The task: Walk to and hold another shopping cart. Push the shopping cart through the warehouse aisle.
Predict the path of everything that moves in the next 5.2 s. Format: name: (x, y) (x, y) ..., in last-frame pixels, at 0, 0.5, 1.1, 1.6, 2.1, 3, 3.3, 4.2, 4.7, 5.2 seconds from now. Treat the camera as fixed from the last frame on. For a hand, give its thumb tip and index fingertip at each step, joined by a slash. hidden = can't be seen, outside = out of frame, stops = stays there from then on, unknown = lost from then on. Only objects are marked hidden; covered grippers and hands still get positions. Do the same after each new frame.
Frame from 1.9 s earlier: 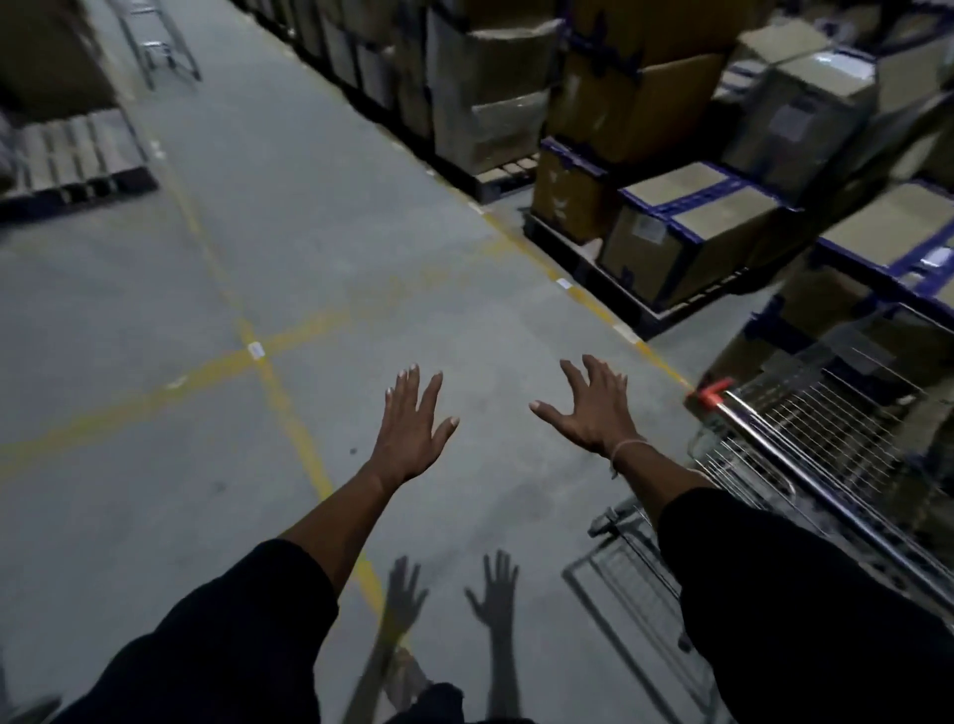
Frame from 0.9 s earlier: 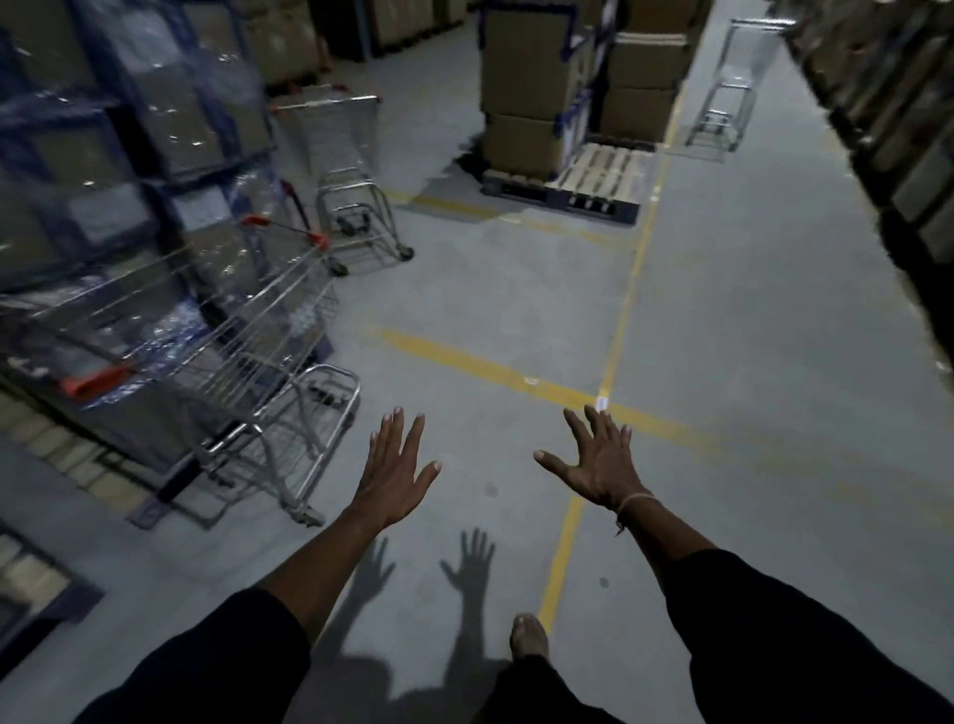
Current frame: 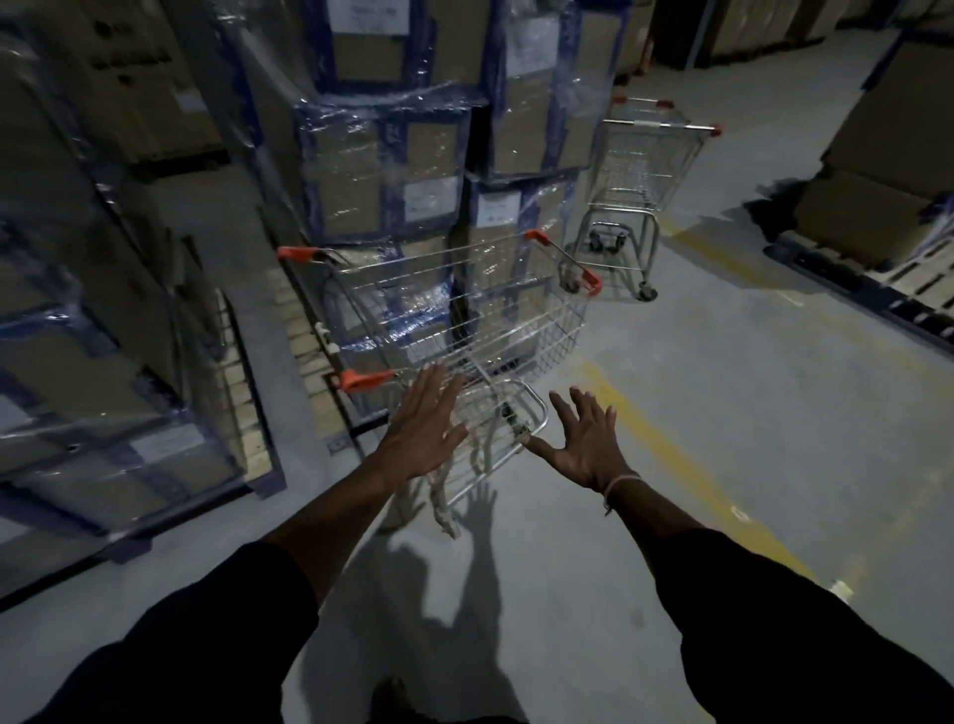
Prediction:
wire shopping cart with orange corners: (455, 328) (455, 328) (468, 335) (475, 351) (498, 358) (625, 484) (698, 575) outside outside outside
left hand: (465, 426)/(457, 374) (355, 333)/(357, 299) (295, 330)/(323, 317) (315, 322)/(329, 324) (339, 363)/(320, 352) (425, 542)/(408, 503) (481, 605)/(483, 573) outside outside outside
right hand: (525, 433)/(551, 390) (360, 357)/(396, 327) (304, 322)/(305, 334) (328, 328)/(343, 362) (344, 366)/(382, 410) (440, 564)/(478, 645) (482, 687)/outside outside outside unknown

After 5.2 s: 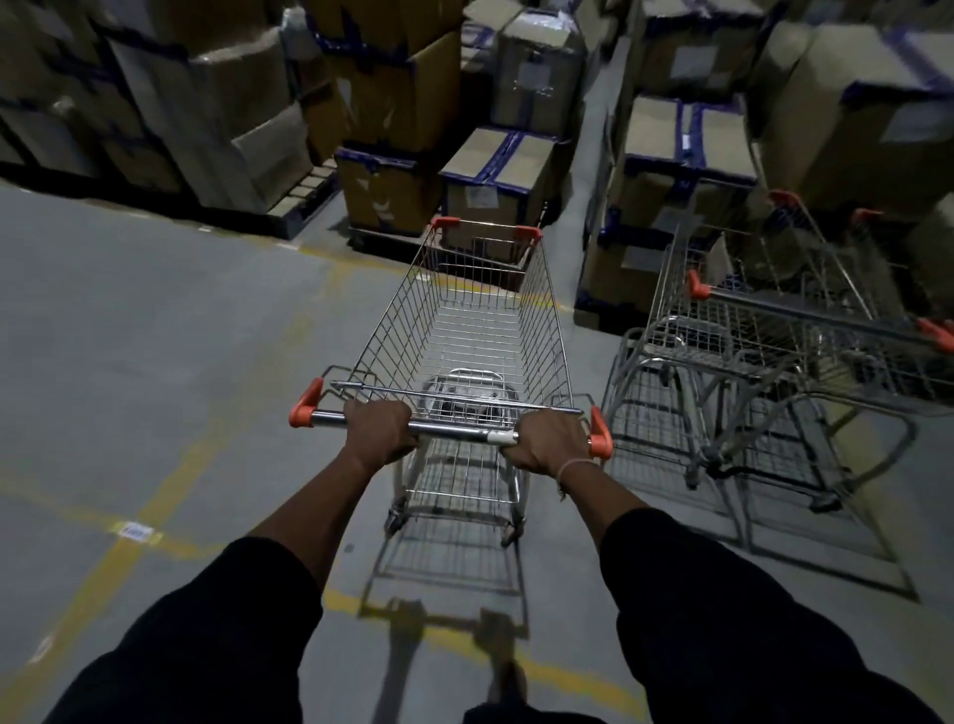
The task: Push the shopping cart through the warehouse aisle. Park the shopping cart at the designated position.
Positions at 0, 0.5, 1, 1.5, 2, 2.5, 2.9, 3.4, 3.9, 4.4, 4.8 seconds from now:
wire shopping cart with orange corners: (470, 351) (521, 278) (546, 228) (572, 210) (584, 209) (583, 207) (573, 293) (573, 293) hidden hidden hidden
left hand: (410, 432)/(398, 426) (472, 341)/(460, 337) (500, 280)/(491, 275) (532, 262)/(521, 258) (548, 262)/(534, 258) (544, 260)/(539, 243) (454, 254)/(446, 219) (211, 285)/(179, 241) (39, 289)/outside outside outside
right hand: (503, 448)/(526, 442) (549, 360)/(569, 358) (563, 302)/(582, 307) (588, 279)/(608, 284) (600, 276)/(621, 281) (587, 269)/(612, 265) (498, 239)/(515, 218) (290, 235)/(309, 213) (140, 216)/(158, 202) (19, 148)/(30, 141) outside

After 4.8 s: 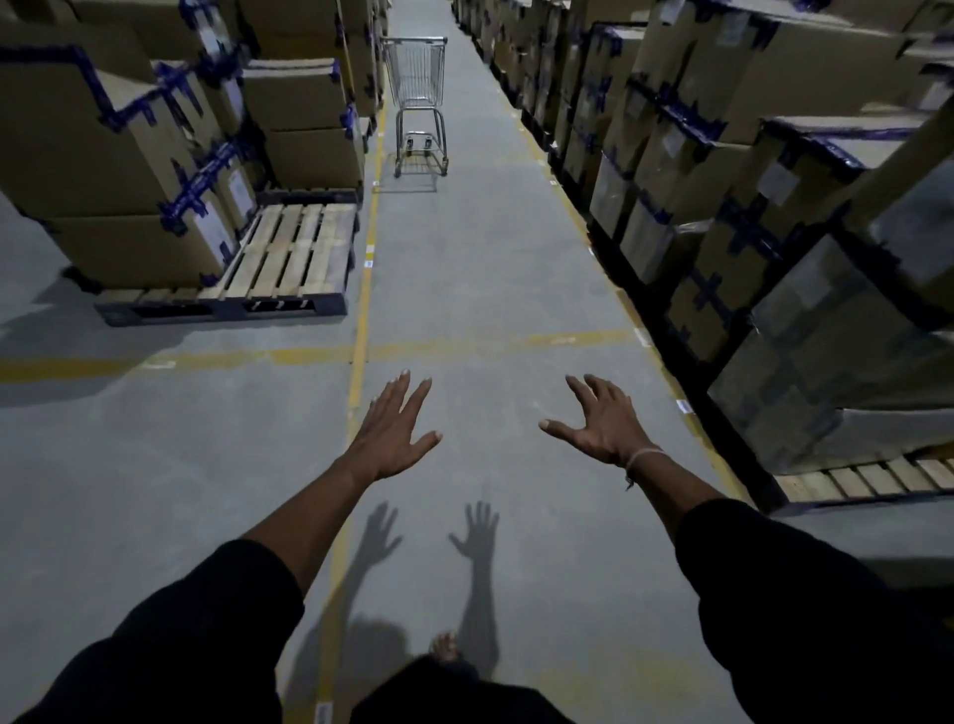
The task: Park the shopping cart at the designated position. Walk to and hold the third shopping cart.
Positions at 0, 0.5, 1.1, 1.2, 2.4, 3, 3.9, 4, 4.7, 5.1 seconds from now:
wire shopping cart with orange corners: (417, 97) (417, 97) (417, 97) (417, 97) (417, 97) (417, 97) (417, 89) (417, 88) (427, 91) (442, 95)
left hand: (438, 431)/(424, 379) (452, 265)/(446, 243) (445, 154)/(436, 145) (439, 147)/(431, 140) (421, 73)/(415, 65) (406, 53)/(402, 46) (406, 32)/(400, 42) (407, 29)/(399, 41) (406, 37)/(395, 44) (409, 41)/(400, 51)
right hand: (544, 422)/(571, 377) (515, 255)/(536, 244) (490, 145)/(502, 143) (481, 137)/(493, 136) (445, 61)/(454, 64) (424, 42)/(434, 47) (415, 34)/(425, 44) (415, 35)/(426, 45) stops

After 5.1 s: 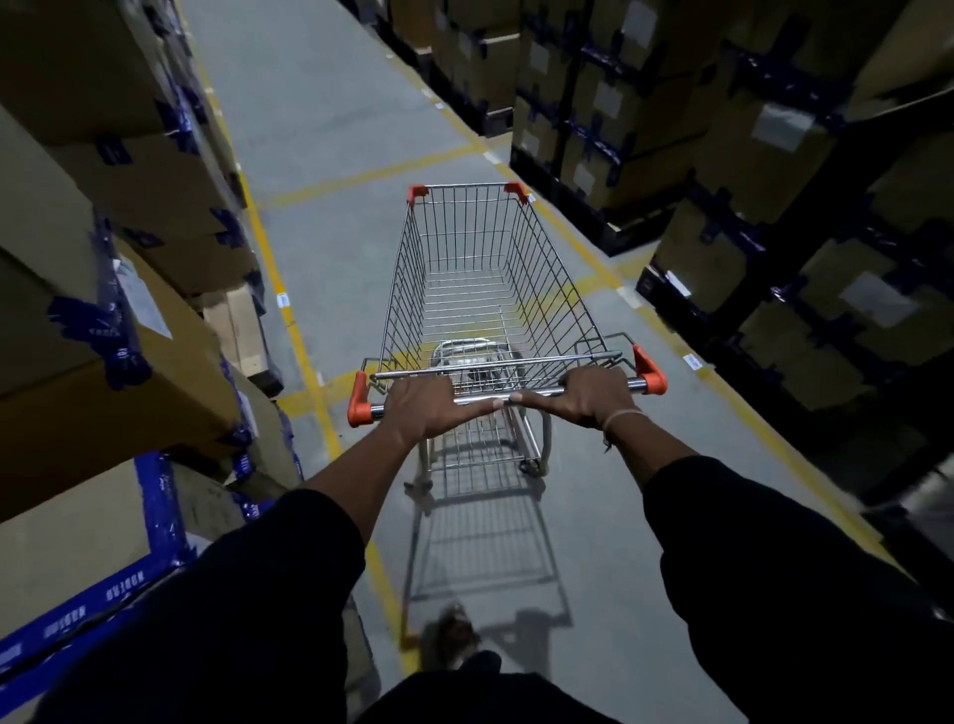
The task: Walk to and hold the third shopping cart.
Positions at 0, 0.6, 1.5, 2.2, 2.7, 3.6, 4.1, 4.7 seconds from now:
wire shopping cart with orange corners: (483, 309) (619, 375) (869, 537) outside outside outside hidden hidden
left hand: (501, 406)/(443, 416) (626, 542)/(554, 518) (845, 668)/(761, 579) outside outside unknown
right hand: (515, 402)/(577, 408) (666, 560)/(736, 599) (886, 714)/outside outside outside unknown

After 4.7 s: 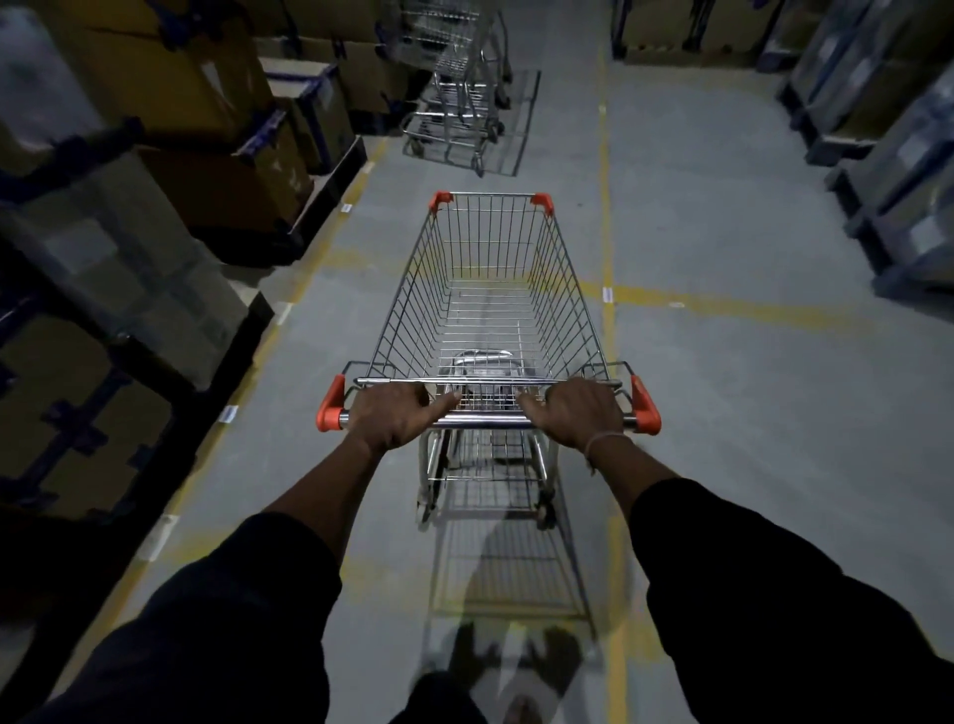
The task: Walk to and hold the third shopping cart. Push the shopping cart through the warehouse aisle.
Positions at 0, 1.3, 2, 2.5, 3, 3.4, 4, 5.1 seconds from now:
wire shopping cart with orange corners: (489, 325) (527, 84) (515, 31) outside outside outside outside outside
left hand: (459, 397)/(418, 418) (520, 113)/(496, 141) (516, 58)/(499, 83) (511, 26)/(499, 51) (504, 2)/(493, 31) outside/(478, 26) outside/(468, 16) outside/(490, 1)
right hand: (520, 393)/(564, 420) (552, 110)/(575, 133) (541, 50)/(562, 72) (529, 22)/(548, 39) (514, 1)/(524, 16) outside/(503, 6) outside outside

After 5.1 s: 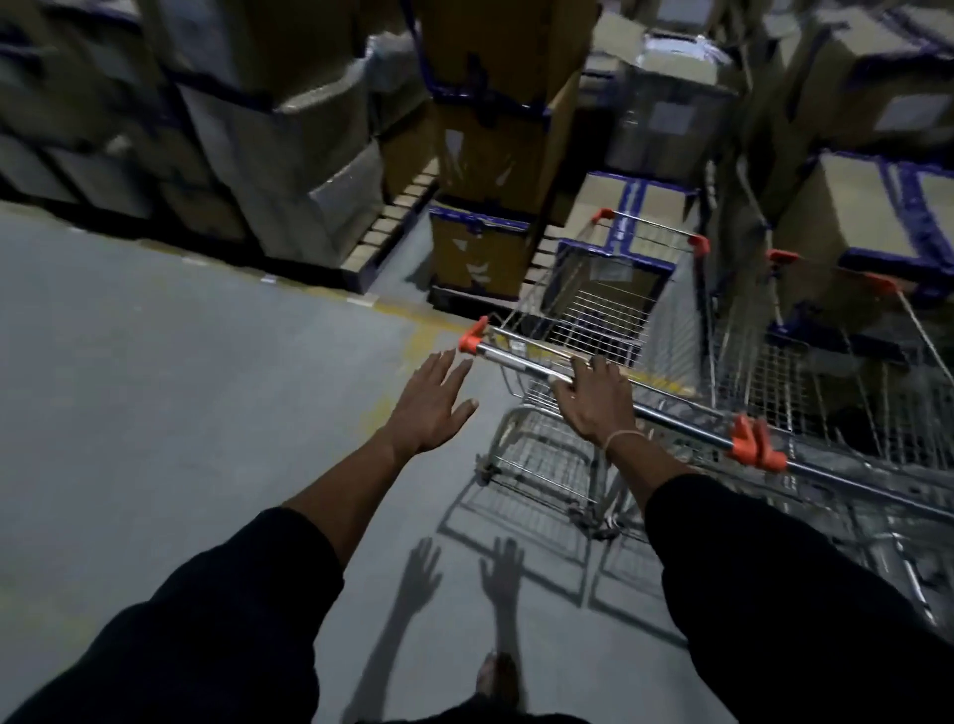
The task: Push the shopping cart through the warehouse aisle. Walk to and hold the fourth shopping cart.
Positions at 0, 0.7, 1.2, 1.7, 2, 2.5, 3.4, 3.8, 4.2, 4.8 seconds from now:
wire shopping cart with orange corners: (619, 343) (498, 492) hidden hidden hidden hidden hidden hidden hidden hidden
left hand: (474, 401)/(463, 363) (73, 716)/(59, 645) outside unknown
right hand: (554, 378)/(575, 373) (206, 596)/(232, 509) outside outside unknown

